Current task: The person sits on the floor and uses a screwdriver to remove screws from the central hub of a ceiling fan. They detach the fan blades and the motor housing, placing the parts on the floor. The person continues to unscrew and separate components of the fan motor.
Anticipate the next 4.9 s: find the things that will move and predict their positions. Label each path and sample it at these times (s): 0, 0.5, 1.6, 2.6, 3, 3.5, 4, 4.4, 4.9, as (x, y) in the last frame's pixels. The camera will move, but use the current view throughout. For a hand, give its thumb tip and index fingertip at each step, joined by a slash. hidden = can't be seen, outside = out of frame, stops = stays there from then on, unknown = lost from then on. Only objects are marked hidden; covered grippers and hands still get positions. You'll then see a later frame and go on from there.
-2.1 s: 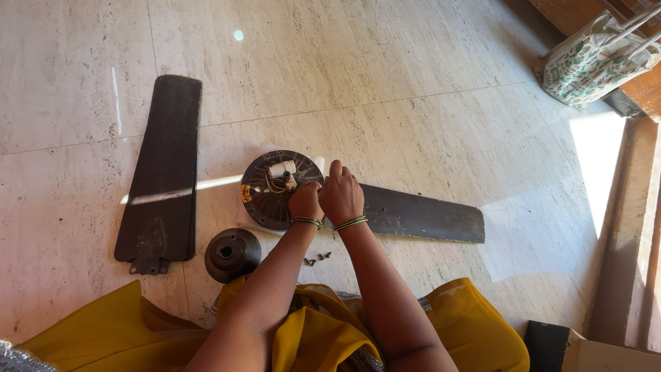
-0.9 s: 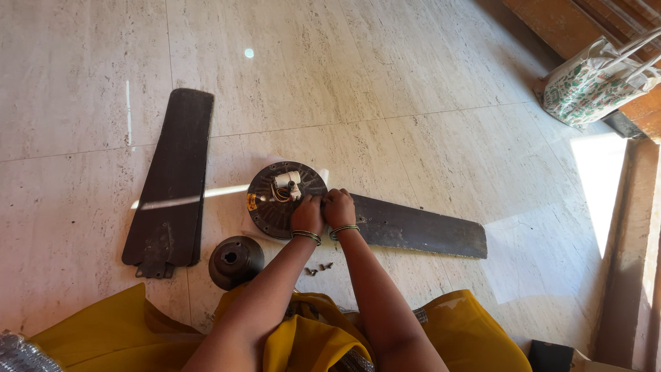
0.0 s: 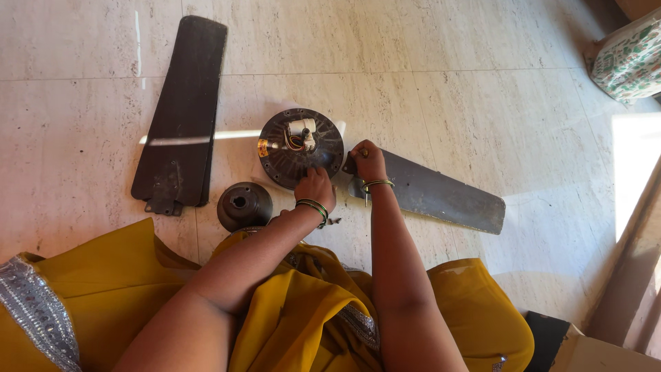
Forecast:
dark ceiling fan blade: (429, 193) (421, 197) (421, 219) (427, 216) stops
yellow-handled screwdriver: (365, 170) (356, 177) (352, 174) (353, 184) (354, 188) (353, 186) (354, 185) (354, 187) (355, 178)
left hand: (328, 190)/(319, 176) (341, 178)/(335, 177) (336, 179)/(332, 174) (342, 155)/(340, 156) (343, 153)/(340, 155) (343, 154)/(339, 159) (343, 154)/(342, 154) (343, 153)/(342, 155) (344, 161)/(343, 158)

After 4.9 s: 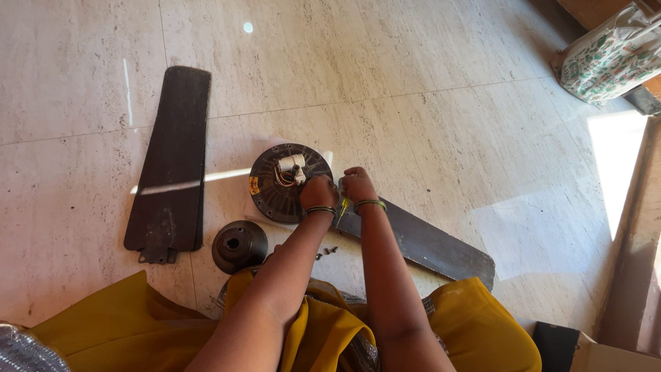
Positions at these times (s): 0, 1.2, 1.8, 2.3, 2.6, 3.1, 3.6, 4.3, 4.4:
yellow-handled screwdriver: (344, 205) (345, 164) (341, 170) (342, 165) (344, 164) (342, 166) (334, 168) hidden hidden
right hand: (342, 185)/(343, 178) (342, 159)/(352, 151) (347, 166)/(351, 156) (336, 168)/(348, 159) (335, 165)/(349, 158) (332, 163)/(347, 158) (334, 164)/(338, 158) (333, 160)/(344, 158) (336, 162)/(345, 156)

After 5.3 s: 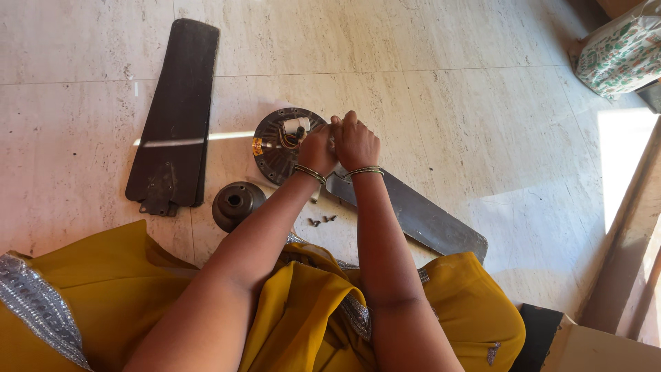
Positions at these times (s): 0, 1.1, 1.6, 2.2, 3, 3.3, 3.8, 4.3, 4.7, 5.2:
left hand: (337, 139)/(337, 130) (335, 135)/(339, 128) (338, 137)/(342, 126) (340, 132)/(340, 109) (339, 134)/(341, 109) stops
right hand: (334, 119)/(348, 127) (337, 130)/(347, 131) (341, 133)/(347, 131) (339, 134)/(342, 129) (340, 132)/(343, 126) (343, 128)/(353, 128) (340, 128)/(356, 128) (337, 127)/(356, 132) (340, 133)/(347, 128) (339, 123)/(355, 132)

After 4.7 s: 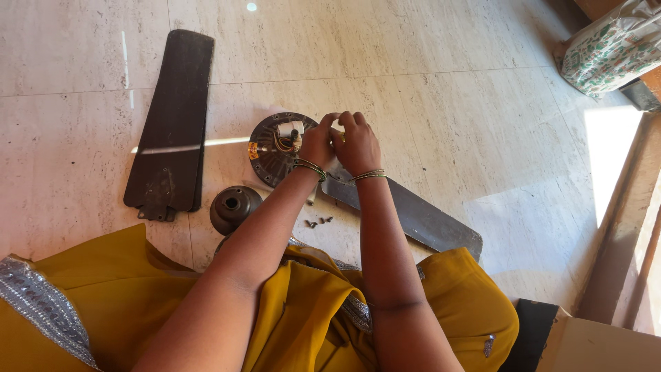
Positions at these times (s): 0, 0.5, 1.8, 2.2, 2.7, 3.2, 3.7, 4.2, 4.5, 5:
left hand: (336, 136)/(339, 114) (339, 145)/(338, 115) (337, 139)/(340, 112) (339, 146)/(340, 117) (343, 146)/(346, 120) (339, 140)/(340, 117) (338, 139)/(341, 120) (336, 141)/(338, 119) (337, 145)/(339, 120) (338, 140)/(338, 129)
right hand: (336, 134)/(342, 129) (334, 125)/(349, 133) (340, 131)/(342, 126) (339, 132)/(344, 129) (343, 129)/(355, 135) (342, 137)/(342, 131) (335, 135)/(349, 134) (338, 136)/(336, 133) (339, 136)/(347, 135) (338, 138)/(347, 137)

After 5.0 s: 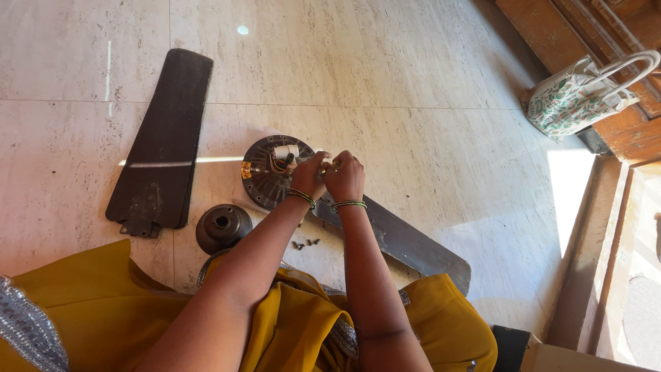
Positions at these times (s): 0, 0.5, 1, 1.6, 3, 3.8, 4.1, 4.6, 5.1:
dark ceiling fan blade: (398, 239) (398, 239) (398, 239) (398, 239) (398, 239) (398, 239) (398, 239) (394, 229) (403, 209)
yellow-handled screwdriver: (326, 167) (326, 168) (326, 169) (325, 168) (328, 165) (364, 196) (343, 207) (361, 221) (380, 234)
left hand: (328, 166)/(329, 156) (327, 171)/(328, 152) (328, 171)/(330, 147) (325, 170)/(327, 143) (324, 170)/(326, 145) (314, 191)/(311, 193) (320, 207)/(311, 214) (325, 214)/(317, 214) (341, 224)/(330, 213)
right hand: (328, 165)/(338, 164) (329, 168)/(330, 164) (331, 164)/(331, 160) (328, 169)/(324, 160) (333, 165)/(330, 157) (363, 173)/(365, 169) (337, 213)/(338, 211) (332, 216)/(334, 205) (345, 222)/(346, 206)

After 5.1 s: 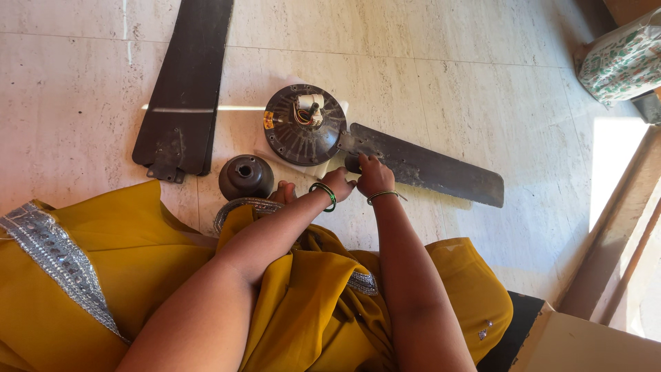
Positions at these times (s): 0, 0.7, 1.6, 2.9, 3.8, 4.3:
dark ceiling fan blade: (423, 167) (423, 155) (421, 180) stops
yellow-handled screwdriver: (396, 194) (406, 191) hidden hidden (380, 181) (390, 210)
left hand: (355, 183)/(345, 172) (359, 189)/(348, 168) (348, 178)/(338, 171) (329, 166)/(325, 165) (328, 169)/(322, 169) (311, 183)/(310, 188)
right hand: (360, 181)/(362, 164) (380, 170)/(380, 156) (368, 181)/(371, 166) (319, 193)/(323, 186) (359, 167)/(359, 163) (357, 203)/(358, 202)

